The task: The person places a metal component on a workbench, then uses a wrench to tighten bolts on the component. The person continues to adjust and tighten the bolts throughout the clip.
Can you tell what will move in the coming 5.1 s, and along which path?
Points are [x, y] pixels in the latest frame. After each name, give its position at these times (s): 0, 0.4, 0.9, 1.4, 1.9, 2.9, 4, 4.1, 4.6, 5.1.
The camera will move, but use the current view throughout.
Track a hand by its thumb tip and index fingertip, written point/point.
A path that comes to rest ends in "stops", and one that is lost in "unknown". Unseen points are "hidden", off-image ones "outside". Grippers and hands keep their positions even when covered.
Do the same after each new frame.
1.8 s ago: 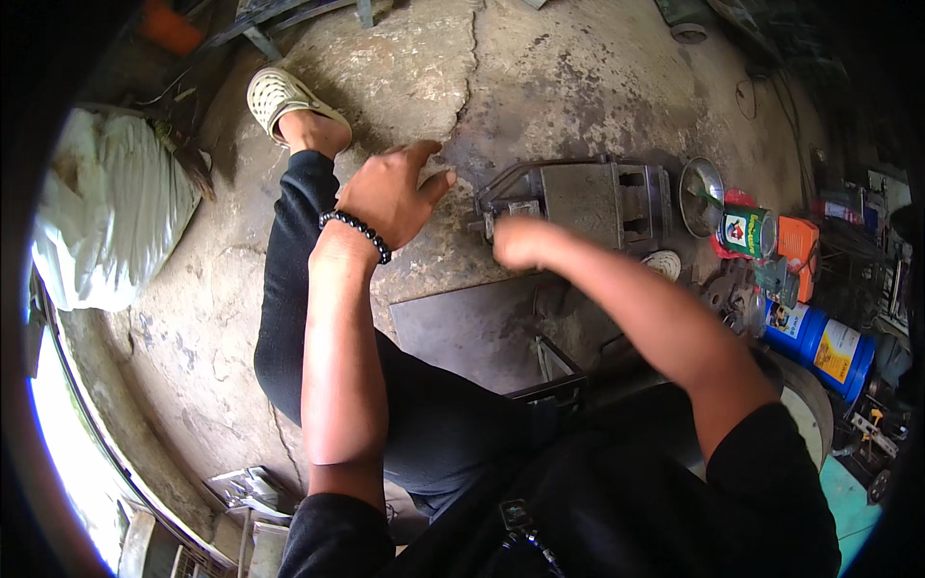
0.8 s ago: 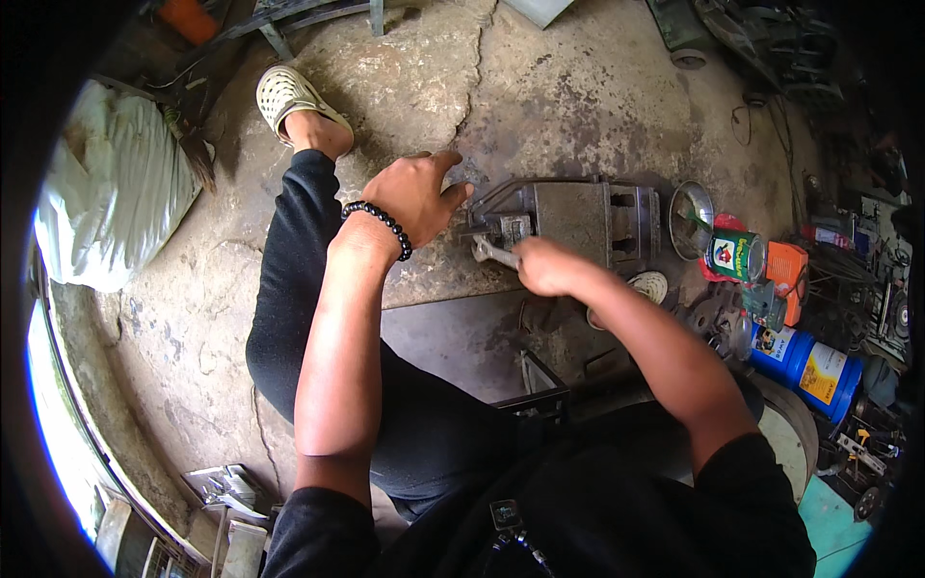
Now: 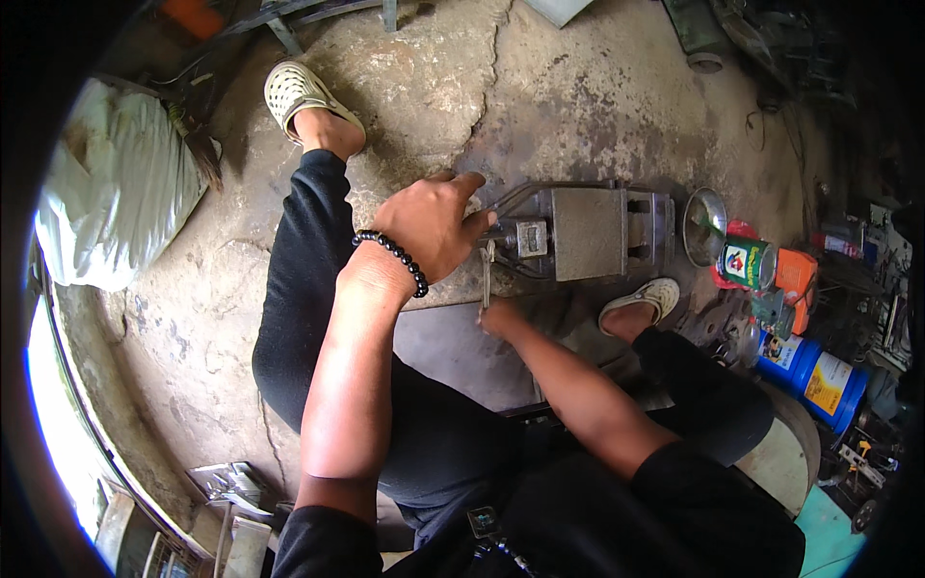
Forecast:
steel wrench: [487, 280] [514, 303] [495, 261] [487, 328] [519, 258] [485, 201] [480, 286] [484, 293] [528, 290] [495, 199]
left hand: [484, 217]/[469, 187] [481, 216]/[465, 189] [484, 212]/[472, 184] [498, 218]/[485, 187] [489, 213]/[475, 185] [465, 196]/[449, 167] [501, 227]/[490, 192] [506, 234]/[495, 197] [468, 214]/[452, 186] [437, 193]/[420, 163]
right hand: [482, 308]/[485, 310] [530, 322]/[533, 319] [508, 296]/[507, 290] [499, 351]/[503, 345] [535, 268]/[532, 266] [474, 163]/[483, 155] [482, 318]/[488, 316] [484, 323]/[489, 323] [546, 301]/[542, 289] [487, 160]/[487, 169]

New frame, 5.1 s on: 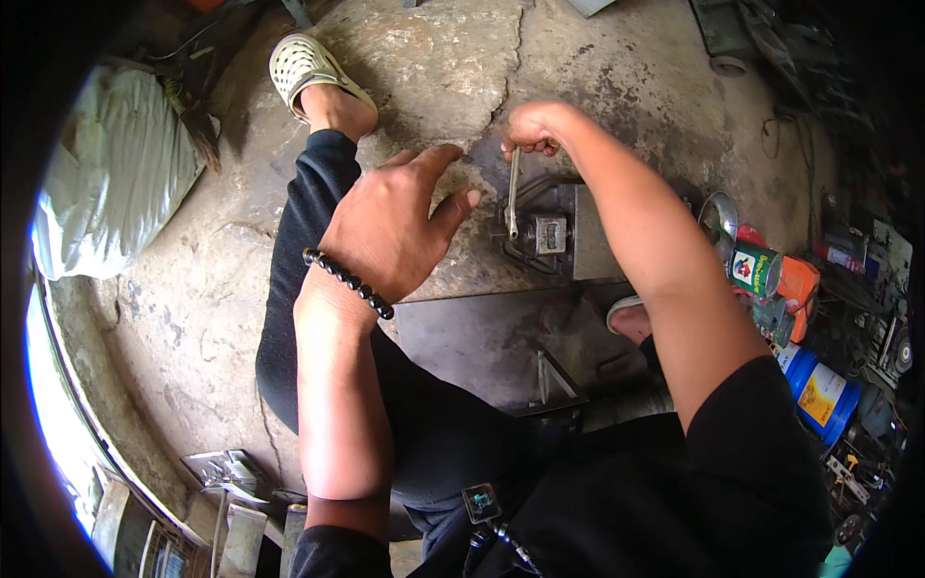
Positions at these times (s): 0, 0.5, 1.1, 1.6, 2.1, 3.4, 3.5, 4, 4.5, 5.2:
steel wrench: [513, 191] [524, 214] [489, 271] [453, 292] [460, 239] [454, 234] [457, 233] [446, 246] [454, 243] [459, 231]
left hand: [470, 190]/[449, 154] [484, 197]/[469, 162] [520, 222]/[498, 198] [499, 267]/[463, 261] [477, 244]/[449, 241] [474, 237]/[455, 239] [477, 240]/[458, 248] [487, 228]/[477, 242] [494, 253]/[467, 246] [467, 234]/[460, 229]
right hand: [508, 149]/[506, 158] [532, 184]/[538, 189] [478, 303]/[489, 314] [438, 309]/[435, 334] [462, 307]/[466, 306] [505, 299]/[511, 294] [500, 300]/[507, 296] [648, 338]/[641, 318] [785, 339]/[777, 323] [775, 346]/[781, 324]

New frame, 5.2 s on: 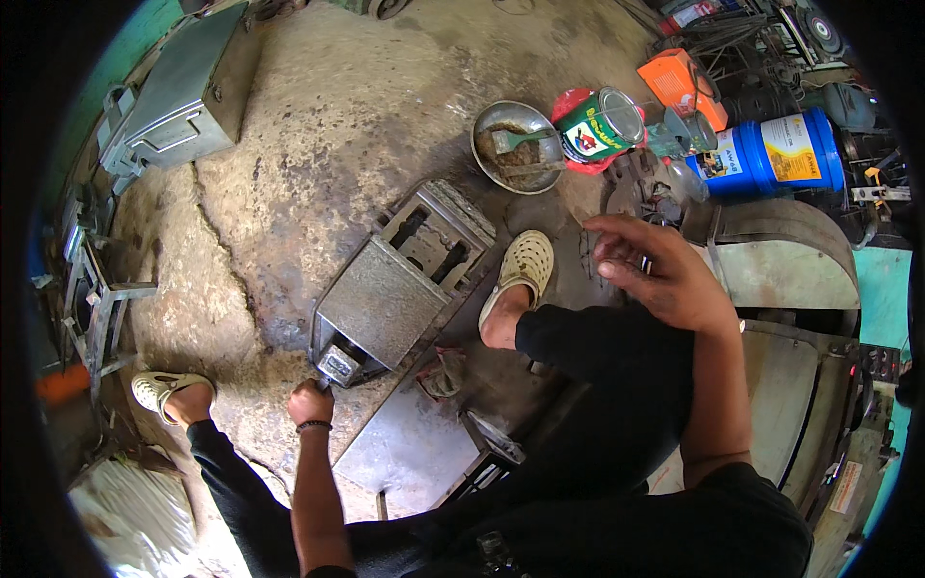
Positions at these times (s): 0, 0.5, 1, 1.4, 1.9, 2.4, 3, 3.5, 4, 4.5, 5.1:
steel wrench: [318, 390] [310, 430] [315, 419] [318, 417] [319, 424] [305, 413] hidden hidden [287, 410] [301, 406] [294, 408]
left hand: [325, 386]/[317, 388] [330, 410]/[320, 394] [333, 402]/[326, 397] [334, 393]/[335, 395] [342, 395]/[338, 398] [335, 384]/[325, 382] [346, 389]/[339, 371] [353, 389]/[343, 382] [344, 376]/[329, 377] [351, 382]/[334, 373] [344, 379]/[328, 377]
right hand: [603, 272]/[591, 229] [600, 297]/[584, 243] [582, 295]/[568, 242] [560, 295]/[541, 249] [558, 303]/[545, 253] [553, 302]/[547, 249] [551, 317]/[540, 263] [539, 317]/[529, 259] [549, 312]/[540, 250] [547, 312]/[540, 258] [429, 455]/[418, 431]

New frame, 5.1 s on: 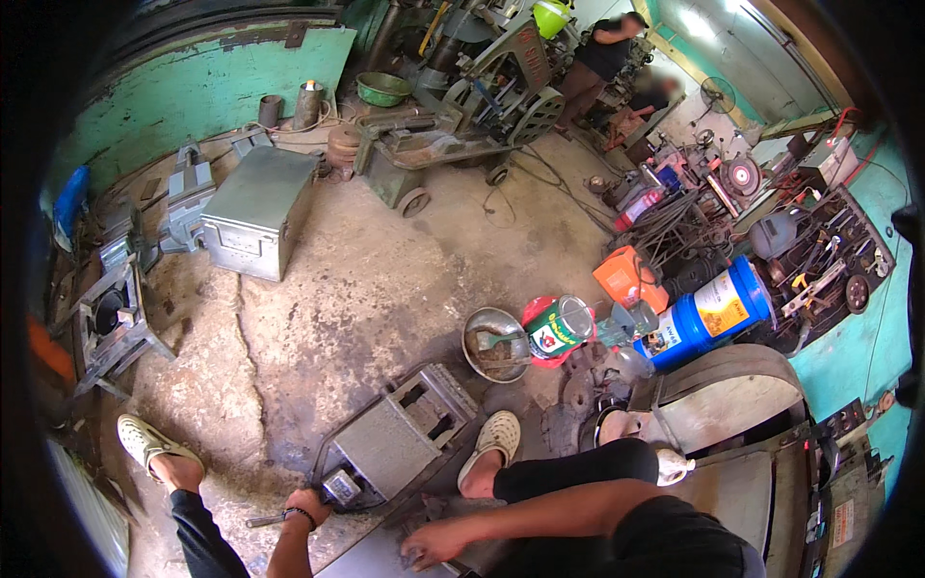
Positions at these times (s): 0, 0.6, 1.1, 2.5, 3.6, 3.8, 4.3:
left hand: [333, 507]/[316, 503] [335, 512]/[318, 505] [339, 514]/[319, 503] [290, 537]/[277, 535] [290, 535]/[279, 538] [300, 539]/[285, 543] [286, 526]/[271, 552]
right hand: [415, 569]/[404, 553] [307, 526]/[303, 527] [304, 525]/[299, 524] [317, 538]/[328, 531] [308, 517]/[308, 519] [307, 517]/[306, 519] [312, 530]/[323, 532]

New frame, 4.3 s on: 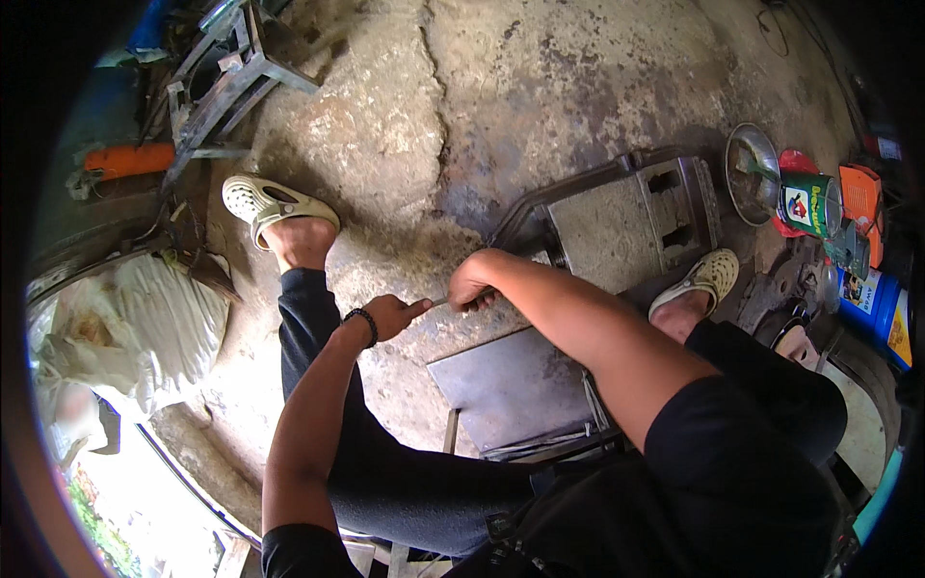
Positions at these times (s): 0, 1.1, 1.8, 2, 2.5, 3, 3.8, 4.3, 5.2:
left hand: [431, 304]/[400, 329] [439, 328]/[420, 353] [441, 317]/[415, 350] [442, 319]/[419, 350] [446, 326]/[429, 324] [440, 321]/[429, 321] [433, 305]/[412, 303] [434, 302]/[408, 303] [437, 316]/[410, 334]
right hand: [462, 311]/[475, 315] [462, 324]/[480, 310] [460, 320]/[476, 314] [465, 325]/[481, 318] [473, 300]/[470, 298] [452, 327]/[474, 315] [460, 315]/[462, 291] [467, 318]/[476, 315] [462, 329]/[475, 318]

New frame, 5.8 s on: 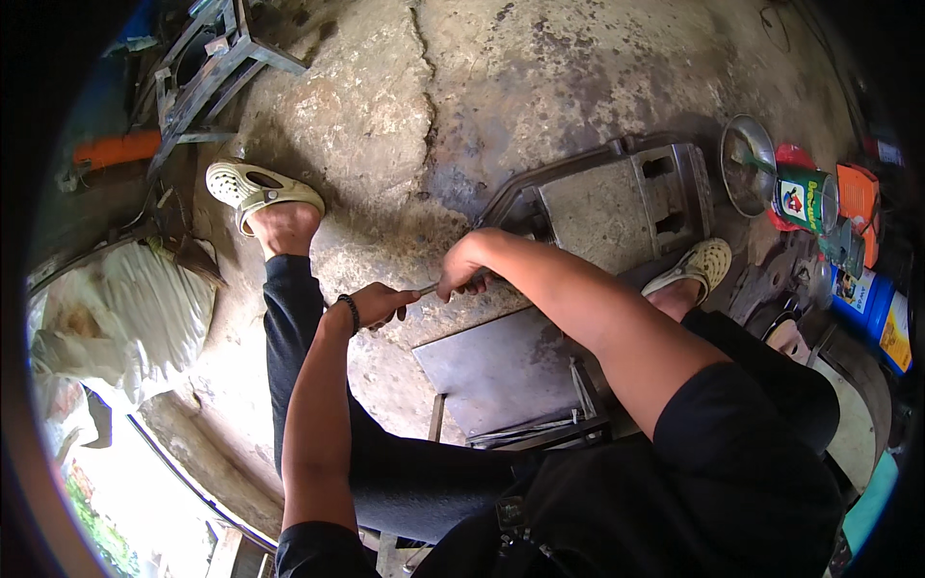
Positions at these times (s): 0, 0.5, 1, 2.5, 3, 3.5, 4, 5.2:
steel wrench: [429, 290] [430, 282] [430, 297] [437, 300] [431, 282] [438, 279] [431, 271] [435, 284]
left hand: [416, 292]/[393, 318] [419, 289]/[396, 313] [433, 312]/[412, 318] [442, 313]/[424, 331] [424, 295]/[414, 284] [439, 283]/[426, 295] [434, 280]/[416, 269] [431, 290]/[410, 301]
right hand: [440, 300]/[461, 291] [445, 293]/[463, 284] [457, 285]/[449, 268] [465, 303]/[470, 289] [459, 279]/[457, 272] [445, 307]/[466, 281] [457, 279]/[459, 269] [454, 273]/[453, 269]

